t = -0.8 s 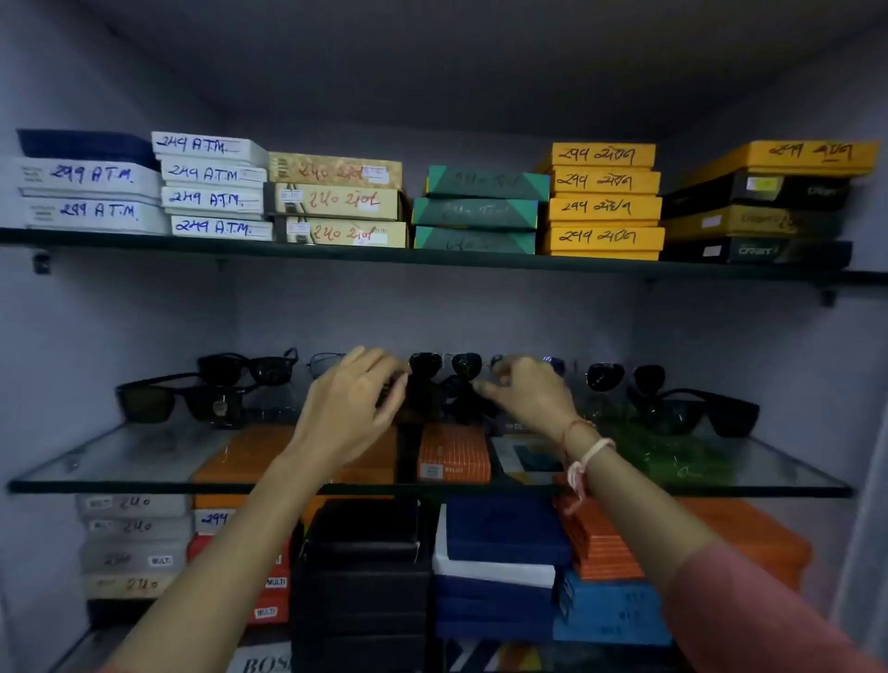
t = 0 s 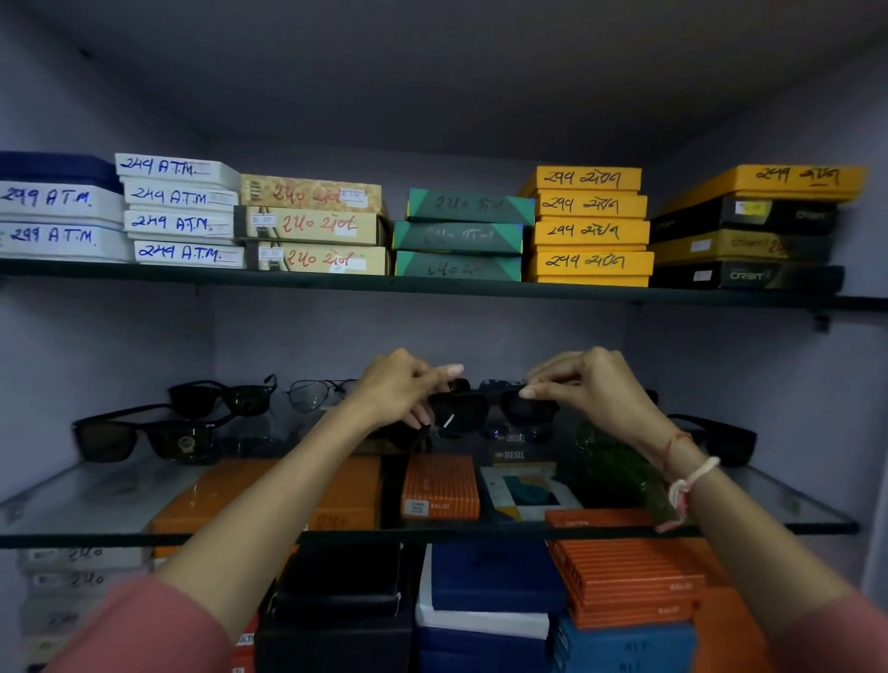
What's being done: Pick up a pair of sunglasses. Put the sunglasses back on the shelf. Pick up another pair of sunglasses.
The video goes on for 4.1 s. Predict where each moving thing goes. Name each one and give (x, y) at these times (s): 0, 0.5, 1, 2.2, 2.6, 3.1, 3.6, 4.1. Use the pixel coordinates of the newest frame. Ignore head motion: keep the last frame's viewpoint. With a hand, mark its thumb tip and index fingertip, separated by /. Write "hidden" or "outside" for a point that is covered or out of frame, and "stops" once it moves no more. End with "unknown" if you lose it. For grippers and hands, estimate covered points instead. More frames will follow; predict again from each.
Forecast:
black sunglasses: (493, 408) (507, 429) (542, 431) (557, 447) stops
dark sunglasses with olive lenses: hidden hidden hidden (374, 417) (382, 398) (406, 396) (426, 422) (430, 440)
left hand: (459, 378)/(444, 388) (476, 408)/(456, 414) (499, 401)/(484, 412) (346, 424)/(337, 408) (333, 426)/(326, 409) (391, 378)/(378, 378) (378, 394)/(356, 393) (392, 396)/(356, 411)
right hand: (520, 396)/(523, 389) (552, 415)/(549, 399) (596, 403)/(596, 405) (388, 404)/(417, 424) (411, 397)/(423, 406) (433, 378)/(441, 374) (483, 391)/(481, 395) (480, 402)/(478, 414)

